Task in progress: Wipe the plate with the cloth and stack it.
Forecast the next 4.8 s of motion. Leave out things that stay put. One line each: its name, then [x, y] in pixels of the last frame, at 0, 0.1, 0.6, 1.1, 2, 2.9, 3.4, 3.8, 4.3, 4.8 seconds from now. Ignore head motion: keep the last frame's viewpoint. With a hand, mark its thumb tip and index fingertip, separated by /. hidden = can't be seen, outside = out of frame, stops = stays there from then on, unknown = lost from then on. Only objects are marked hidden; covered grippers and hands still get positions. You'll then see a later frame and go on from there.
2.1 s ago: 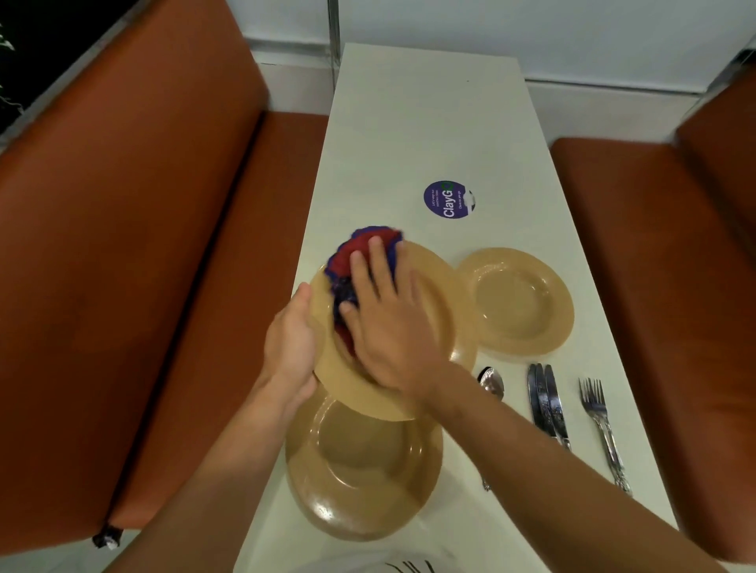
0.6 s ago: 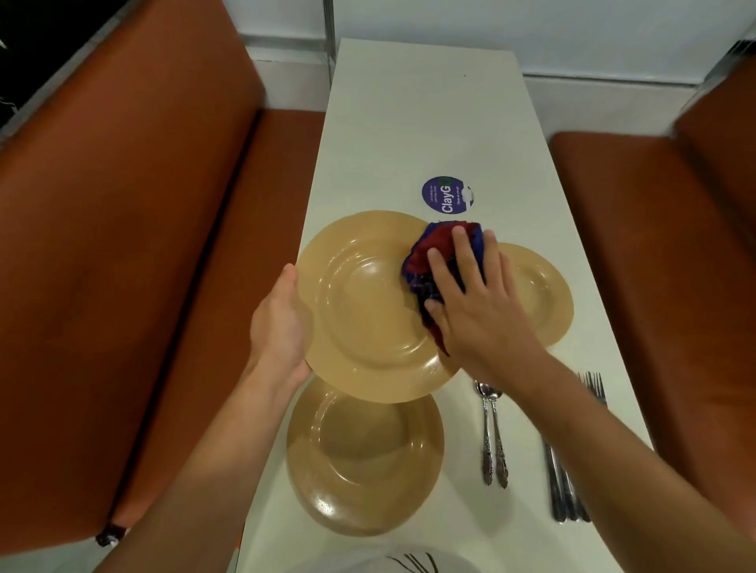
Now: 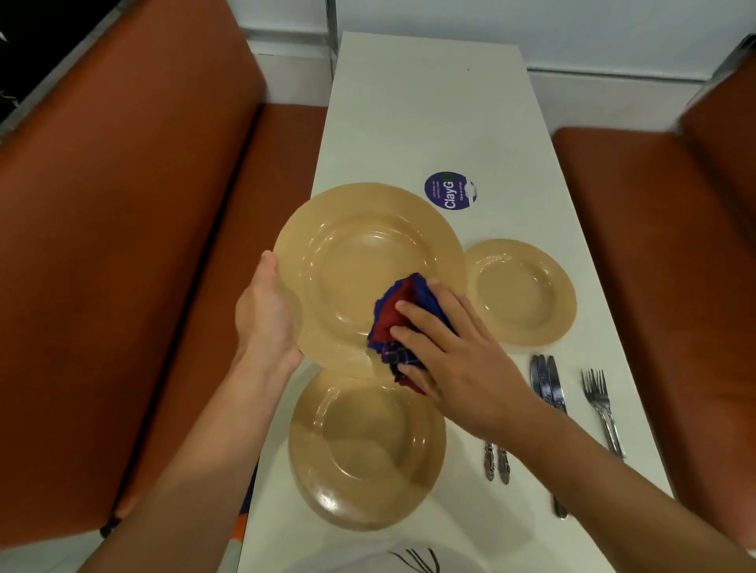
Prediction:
tan plate: [370, 279] [378, 279] [373, 340] [384, 347] [348, 401] [375, 429] [380, 441] stops
tan plate: [517, 293] [517, 293] [517, 293] [517, 293] [517, 293] [517, 293] [517, 293] [523, 279] [504, 265] [444, 290]
blue and red cloth: [404, 325] [385, 331] [402, 382] [356, 399] [436, 413] [453, 437] [493, 383] [519, 363] [546, 370] [486, 308]
left hand: [278, 257]/[301, 260] [287, 260]/[314, 264] [283, 317]/[306, 319] [300, 335]/[311, 334] [277, 364]/[293, 385] [309, 390]/[323, 401] [384, 324]/[378, 311] [468, 279]/[461, 291] [444, 255]/[453, 269] [385, 271]/[398, 274]
right hand: [402, 357]/[401, 326] [384, 369]/[384, 333] [405, 420]/[396, 383] [361, 443]/[348, 404] [422, 383]/[413, 364] [446, 409]/[436, 398] [488, 351]/[493, 350] [548, 340]/[524, 347] [565, 326]/[527, 347] [487, 286]/[481, 297]

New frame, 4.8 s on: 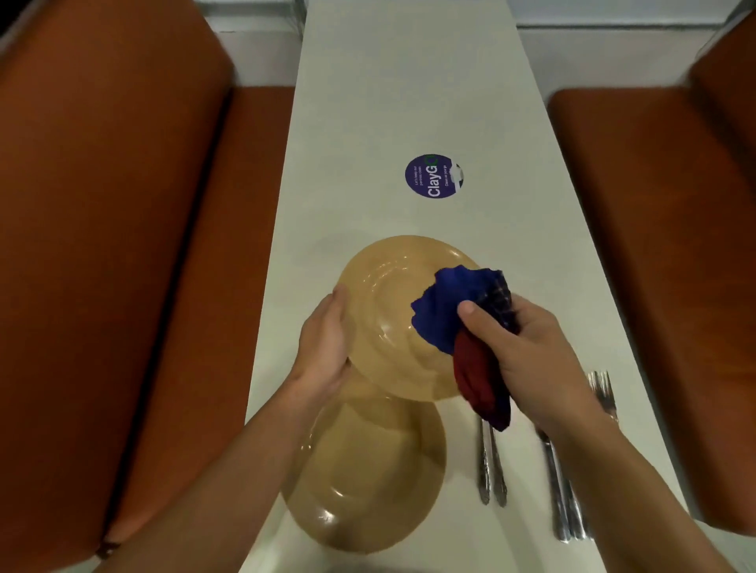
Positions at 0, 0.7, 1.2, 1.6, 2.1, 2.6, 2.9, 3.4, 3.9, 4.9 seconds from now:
tan plate: [412, 318] [403, 347] [410, 347] [394, 340] [421, 343] [412, 342] [416, 347] [400, 348] [403, 330] [382, 342]
blue and red cloth: [467, 331] [416, 316] [370, 312] [367, 377] [382, 318] [335, 326] [353, 377] [430, 297] [336, 327] [350, 346]
left hand: [353, 286]/[369, 286] [307, 309]/[336, 300] [318, 300]/[344, 294] [296, 297]/[340, 307] [312, 292]/[357, 297] [300, 298]/[352, 305] [309, 308]/[355, 335] [302, 305]/[342, 310] [299, 288]/[342, 301] [280, 306]/[331, 315]
right hand: [466, 305]/[460, 317] [463, 275]/[457, 247] [351, 345]/[362, 285] [370, 373]/[355, 343] [373, 372]/[374, 317] [325, 374]/[320, 323] [358, 427]/[343, 390] [430, 335]/[435, 304] [329, 375]/[327, 321] [355, 364]/[360, 314]

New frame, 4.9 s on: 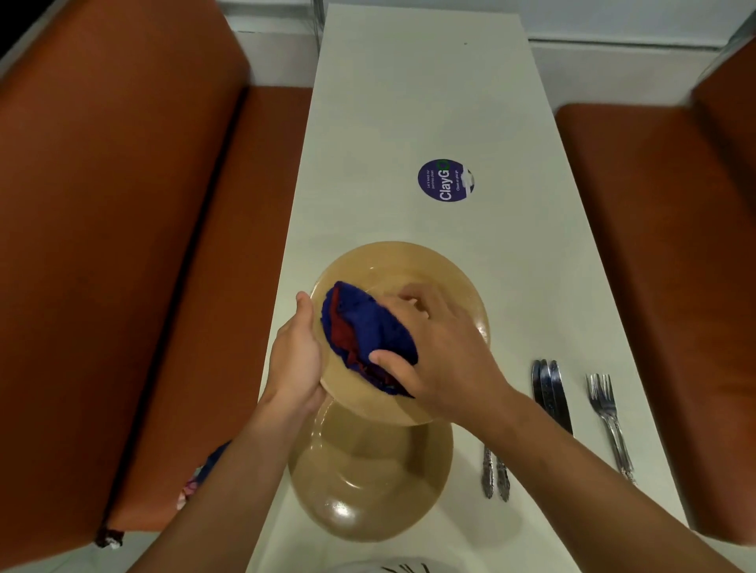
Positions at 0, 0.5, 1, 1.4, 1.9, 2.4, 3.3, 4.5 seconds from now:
tan plate: [400, 332] [410, 346] [426, 346] [437, 354] [419, 346] [406, 329] [407, 382] [414, 370]
blue and red cloth: [369, 336] [430, 259] [407, 351] [414, 297] [376, 355] [438, 359] [408, 345] [409, 325]
left hand: [302, 295]/[351, 305] [317, 306]/[354, 314] [334, 303]/[373, 318] [345, 297]/[384, 303] [310, 285]/[363, 307] [314, 279]/[348, 293] [320, 318]/[358, 338] [326, 324]/[370, 329]
right hand: [374, 353]/[379, 306] [456, 260]/[442, 239] [382, 358]/[382, 316] [384, 294]/[417, 254] [341, 366]/[336, 314] [421, 378]/[407, 338] [427, 307]/[434, 321] [375, 324]/[401, 280]

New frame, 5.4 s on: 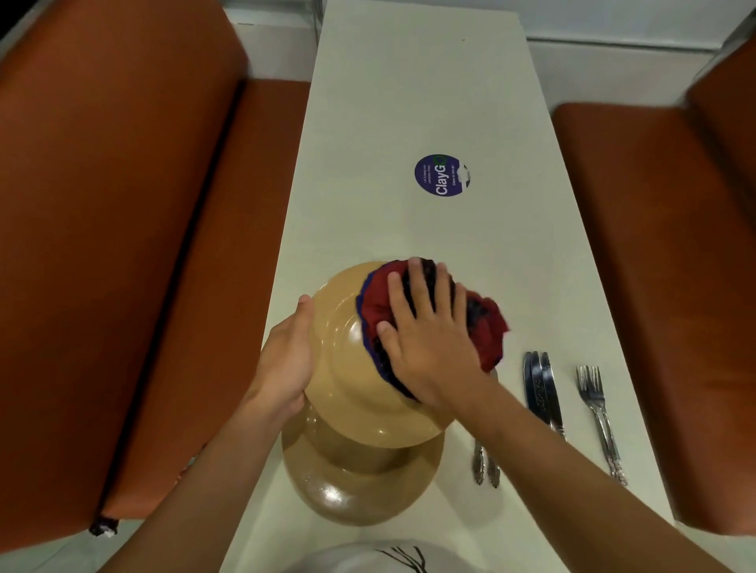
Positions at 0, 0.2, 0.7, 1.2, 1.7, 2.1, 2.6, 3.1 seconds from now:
tan plate: [391, 353] [383, 356] [394, 352] [369, 361] [363, 385] [364, 409] [361, 432] [354, 422]
blue and red cloth: [428, 325] [381, 371] [438, 356] [475, 301] [477, 296] stops
left hand: [304, 297]/[339, 311] [302, 299]/[335, 318] [315, 297]/[350, 311] [297, 301]/[309, 345] [300, 318]/[302, 355] [306, 338]/[317, 350] [310, 361]/[317, 351] [322, 327]/[321, 314]
right hand: [386, 322]/[397, 279] [336, 383]/[330, 337] [437, 326]/[453, 333] [490, 275]/[490, 280] [507, 274]/[524, 250] [429, 360]/[415, 356] [424, 384]/[415, 375] [422, 345]/[427, 329]

